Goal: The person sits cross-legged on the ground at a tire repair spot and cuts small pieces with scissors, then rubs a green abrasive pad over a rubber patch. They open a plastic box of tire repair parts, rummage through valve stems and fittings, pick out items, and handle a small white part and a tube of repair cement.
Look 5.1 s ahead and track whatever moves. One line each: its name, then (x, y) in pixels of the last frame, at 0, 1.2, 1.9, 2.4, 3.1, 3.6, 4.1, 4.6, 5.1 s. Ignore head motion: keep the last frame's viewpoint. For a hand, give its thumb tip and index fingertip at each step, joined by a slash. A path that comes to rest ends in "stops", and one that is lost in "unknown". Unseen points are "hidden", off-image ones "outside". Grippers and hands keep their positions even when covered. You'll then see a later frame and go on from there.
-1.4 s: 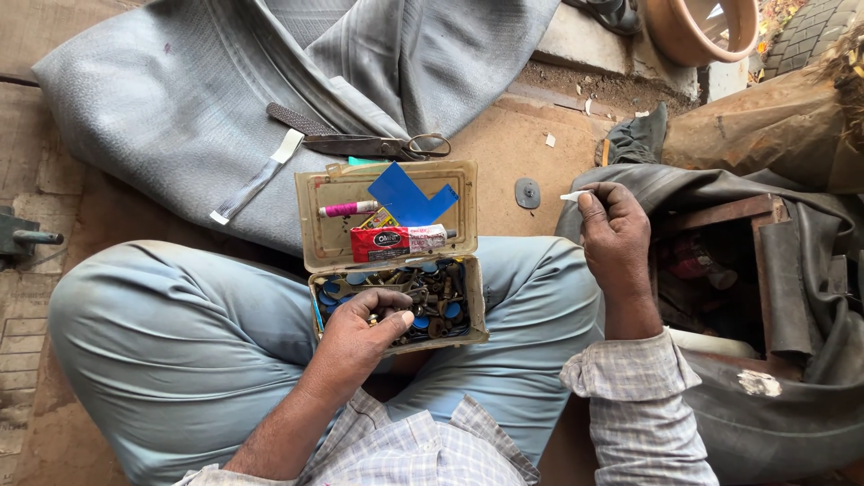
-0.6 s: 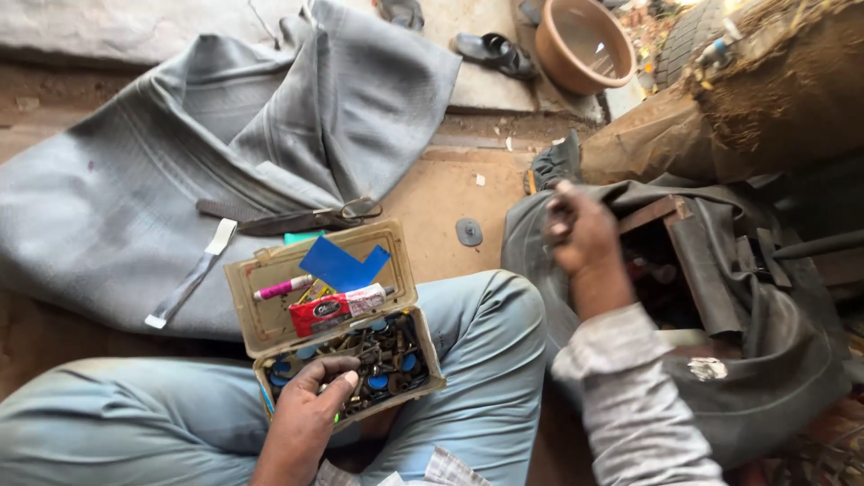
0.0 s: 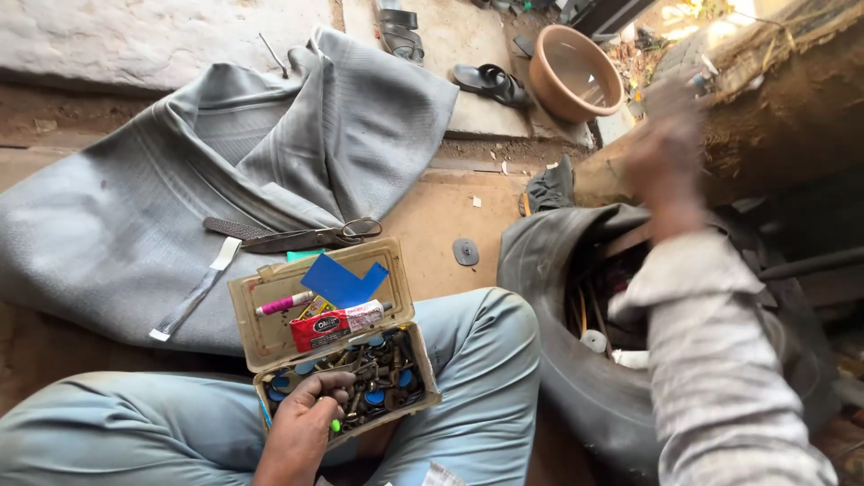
brass valve stem: hidden (330, 378) (372, 469) (373, 477) hidden hidden hidden hidden hidden
green valve cap: (335, 425) (342, 373) (386, 465) (387, 474) outside outside outside outside hidden
thin flat metal tool: hidden hidden (339, 375) (346, 364) (319, 409) (323, 433) hidden hidden hidden
left hand: (334, 402)/(352, 383) (324, 378)/(340, 370) (382, 482)/(382, 455) outside/(383, 460) outside/(390, 478) stops
right hand: (579, 149)/(566, 132) (433, 315)/(428, 300) (373, 370)/(377, 355) (391, 366)/(389, 353) (340, 408)/(347, 398) (346, 428)/(351, 418) (352, 413)/(357, 402) (333, 422)/(338, 409) (339, 402)/(347, 391)

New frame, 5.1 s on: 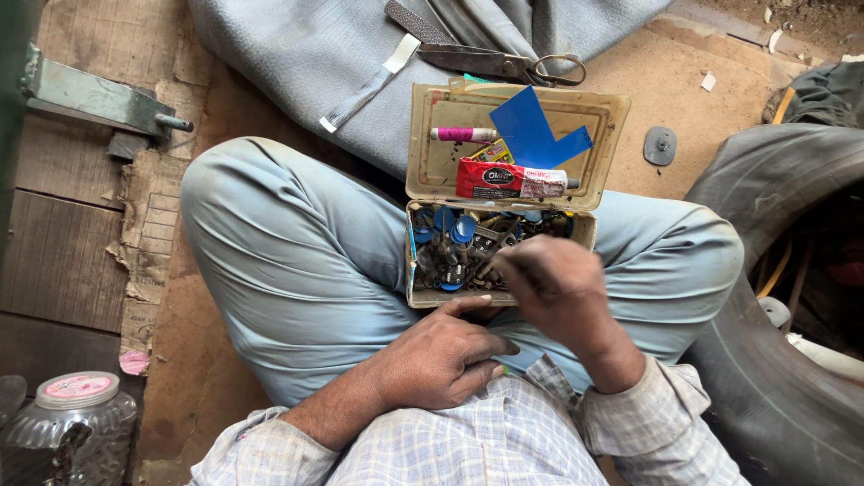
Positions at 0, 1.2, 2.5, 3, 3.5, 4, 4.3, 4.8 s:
thin flat metal tool: hidden hidden (517, 250) (563, 246) (561, 248) (544, 245) (506, 251) (495, 233)
right hand: (494, 269)/(507, 262) (505, 271)/(516, 265) (565, 265)/(572, 255) (595, 261)/(605, 259) (605, 258)/(615, 254) (579, 261)/(587, 256) (534, 272)/(544, 262) (528, 255)/(538, 245)

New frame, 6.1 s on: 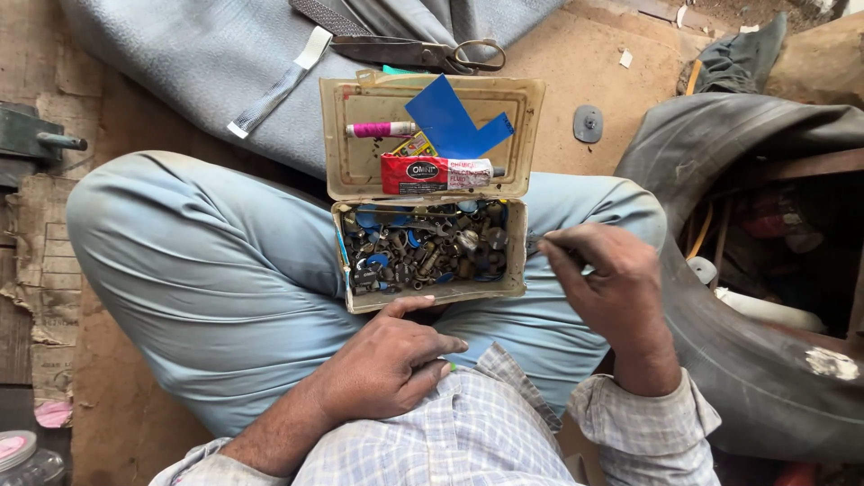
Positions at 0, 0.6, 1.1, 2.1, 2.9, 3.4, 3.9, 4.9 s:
thin flat metal tool: (521, 243) (523, 264) (535, 237) (531, 230) (511, 246) (517, 240) (530, 225) (469, 236)
right hand: (538, 250)/(546, 244) (537, 264)/(546, 258) (559, 247)/(570, 241) (557, 237)/(568, 234) (536, 249)/(541, 242) (536, 244)/(544, 241) (557, 231)/(566, 228) (493, 247)/(499, 237)

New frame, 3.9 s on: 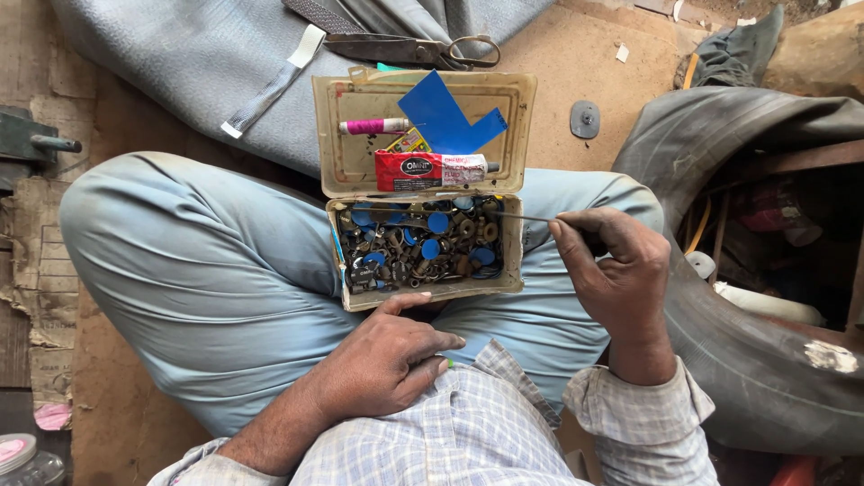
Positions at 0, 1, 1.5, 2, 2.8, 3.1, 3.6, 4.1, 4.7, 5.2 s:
green valve cap: (450, 363) hidden hidden hidden hidden hidden hidden hidden (448, 361) (443, 345)
thin flat metal tool: (524, 217) (461, 230) (436, 235) (420, 248) (366, 259) (382, 267) stops
red repair cement tube: (431, 170) (431, 170) (431, 170) (431, 170) (431, 170) (431, 170) (428, 174) (414, 253) (424, 277) (424, 277)
left hand: (443, 369)/(460, 351) (444, 372)/(461, 353) (443, 372)/(460, 353) (442, 371)/(460, 353) (435, 371)/(455, 357) (438, 374)/(456, 356) (442, 373)/(459, 353) (442, 368)/(458, 345) (442, 367)/(458, 349) (435, 351)/(450, 328)
right hand: (553, 225)/(562, 222) (489, 241)/(495, 231) (495, 241)/(498, 231) (469, 244)/(483, 226) (427, 259)/(431, 243) (432, 263)/(420, 243) (466, 189)/(460, 148) (457, 269)/(451, 232) (477, 189)/(479, 171) (514, 195)/(524, 193)

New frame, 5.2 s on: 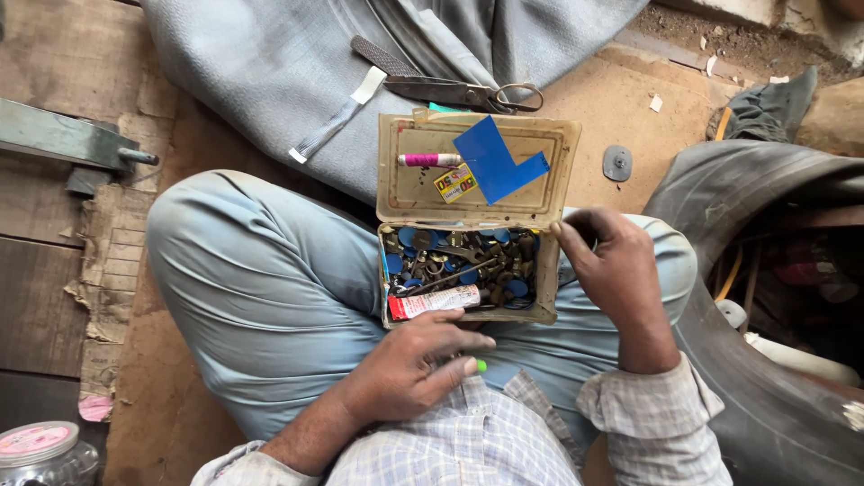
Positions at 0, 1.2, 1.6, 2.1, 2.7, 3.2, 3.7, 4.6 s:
green valve cap: (481, 366) (486, 262) (489, 259) (492, 255) (491, 256) (498, 254) (505, 255) hidden
left hand: (473, 371)/(487, 350) (479, 273)/(475, 249) (474, 267)/(474, 250) (469, 261)/(476, 252) (473, 264)/(477, 253) (468, 257)/(473, 249) (452, 244)/(475, 245) (470, 258)/(472, 256)
right hand: (554, 227)/(563, 226) (494, 251)/(496, 265) (493, 259)/(486, 263) (488, 271)/(490, 238) (503, 257)/(492, 259) (499, 266)/(498, 249) (511, 265)/(509, 244) (489, 272)/(484, 265)

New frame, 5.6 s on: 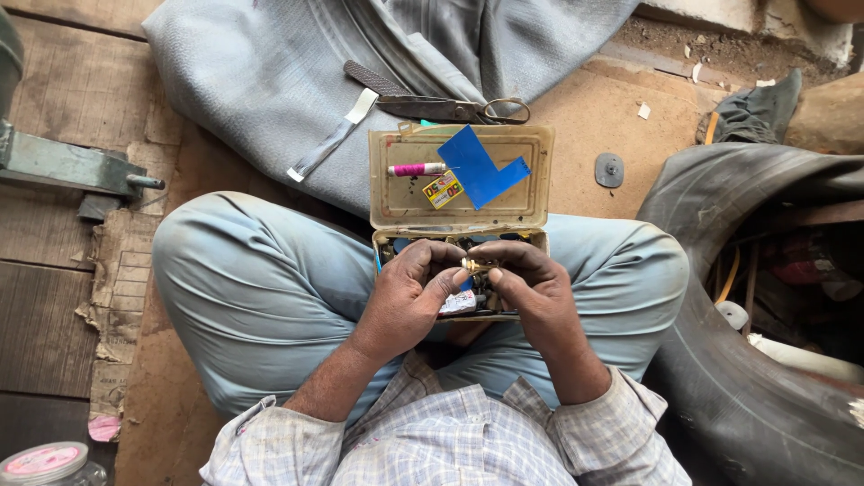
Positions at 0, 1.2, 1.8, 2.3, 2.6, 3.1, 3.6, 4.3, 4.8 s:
brass valve stem: (474, 266) (461, 252) (460, 262) (434, 237) (424, 233) (426, 243) (430, 247) (448, 250) (453, 250)
green valve cap: hidden hidden (486, 274) hidden hidden hidden hidden (486, 254) (487, 251)
left hand: (463, 273)/(457, 261) (445, 258)/(452, 249) (447, 266)/(452, 256) (414, 242)/(427, 228) (402, 238)/(417, 223) (406, 249)/(421, 234) (413, 249)/(426, 235) (436, 259)/(440, 247) (440, 261)/(443, 246)
right hand: (496, 275)/(485, 255) (501, 259)/(492, 259) (500, 257)/(492, 264) (543, 243)/(535, 238) (461, 285)/(463, 274) (434, 294)/(436, 282) (433, 298)/(434, 286) (490, 263)/(488, 248) (487, 261)/(485, 244)

